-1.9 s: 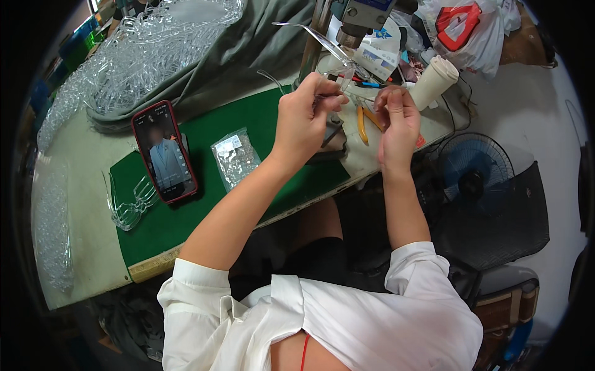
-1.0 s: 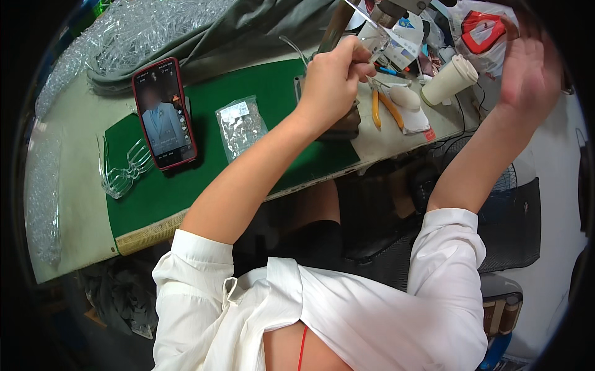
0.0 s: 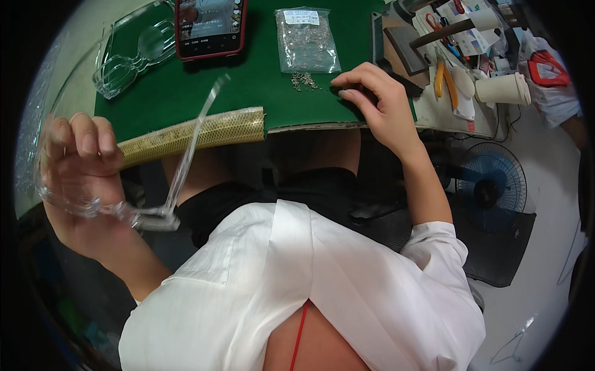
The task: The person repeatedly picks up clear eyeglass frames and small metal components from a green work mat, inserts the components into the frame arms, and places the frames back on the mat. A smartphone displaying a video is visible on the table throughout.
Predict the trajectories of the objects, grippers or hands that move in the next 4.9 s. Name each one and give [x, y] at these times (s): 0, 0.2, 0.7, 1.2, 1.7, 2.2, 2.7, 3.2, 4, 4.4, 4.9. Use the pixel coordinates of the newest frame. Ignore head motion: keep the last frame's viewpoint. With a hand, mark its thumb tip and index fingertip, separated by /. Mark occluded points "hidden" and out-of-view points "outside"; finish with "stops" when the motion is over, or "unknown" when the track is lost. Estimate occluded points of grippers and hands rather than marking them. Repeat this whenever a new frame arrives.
clear eyeglass frame: [125, 211] [125, 184] [148, 179] [174, 162] [174, 160] [262, 147] [369, 131] [368, 130] [370, 125] [369, 126] [360, 113]
small metal screw: hidden hidden hidden hidden [330, 94] [349, 103] [391, 126] [389, 123] [393, 123] [392, 122] hidden
left hand: [48, 181]/[72, 98] [77, 232]/[99, 83] [119, 220]/[134, 58] [160, 222]/[151, 53] [160, 213]/[157, 52] [294, 181]/[263, 30] [375, 155]/[374, 65] [375, 155]/[375, 67] [391, 153]/[375, 68] [392, 153]/[373, 64] [382, 133]/[371, 53]
right hand: [350, 96]/[347, 85] [344, 92]/[341, 83] [354, 99]/[345, 89] [345, 92]/[344, 85] [336, 95]/[341, 88] [348, 80]/[352, 79] [383, 121]/[399, 97] [378, 114]/[394, 95] [384, 115]/[396, 95] [381, 116]/[395, 97] [388, 194]/[383, 77]

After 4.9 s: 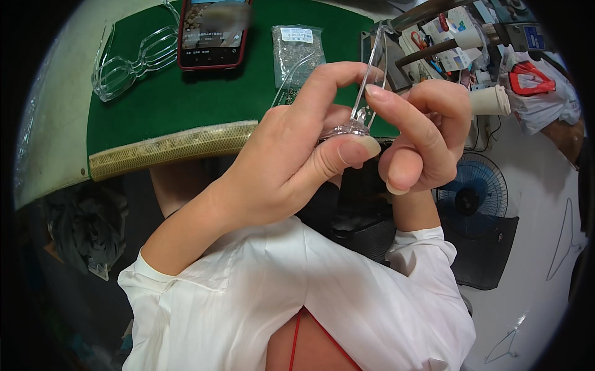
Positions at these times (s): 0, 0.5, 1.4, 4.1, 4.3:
clear eyeglass frame: [351, 128] [356, 126] [477, 63] [45, 120] [45, 120]
clear eyeglass frame: [136, 54] [136, 54] [136, 54] [136, 54] [163, 12]
left hand: [371, 145]/[361, 74] [374, 145]/[364, 73] [430, 73]/[416, 69] [161, 28]/[155, 24] [137, 15]/[135, 26]
right hand: [376, 199]/[372, 97] [379, 187]/[377, 93] [470, 58]/[461, 51] [558, 168]/[570, 126] [350, 100]/[347, 92]

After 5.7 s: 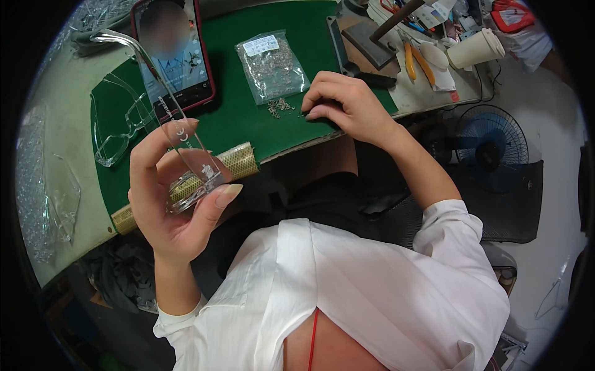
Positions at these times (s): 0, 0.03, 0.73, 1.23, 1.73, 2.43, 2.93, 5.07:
clear eyeglass frame: [197, 185] [197, 185] [260, 195] [339, 153] [339, 154] [340, 152] [340, 148] [416, 4]
small metal screw: [303, 114] [303, 114] [327, 125] [361, 143] [364, 141] [365, 133] [372, 140] hidden
left hand: [227, 189]/[174, 118] [228, 189]/[174, 118] [296, 205]/[240, 77] [358, 173]/[338, 76] [360, 172]/[339, 76] [361, 168]/[342, 68] [362, 170]/[344, 71] [408, 32]/[414, 1]
right hand: [313, 111]/[312, 106] [312, 111]/[312, 106] [320, 101]/[325, 96] [356, 141]/[368, 119] [358, 141]/[371, 115] [368, 130]/[376, 116] [367, 132]/[375, 115] unknown

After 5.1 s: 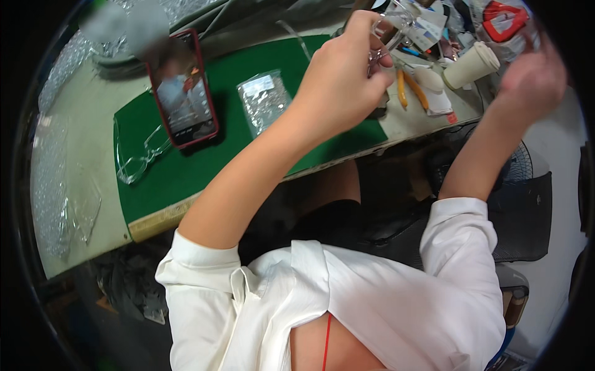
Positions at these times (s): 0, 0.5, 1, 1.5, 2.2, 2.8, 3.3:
clear eyeglass frame: [389, 37] [134, 248] [162, 233] [180, 227] [181, 229] [184, 230] [231, 201]
left hand: [382, 67]/[387, 34] [87, 208]/[70, 194] [162, 243]/[147, 167] [164, 243]/[151, 149] [172, 246]/[158, 151] [181, 245]/[159, 146] [240, 208]/[211, 119]

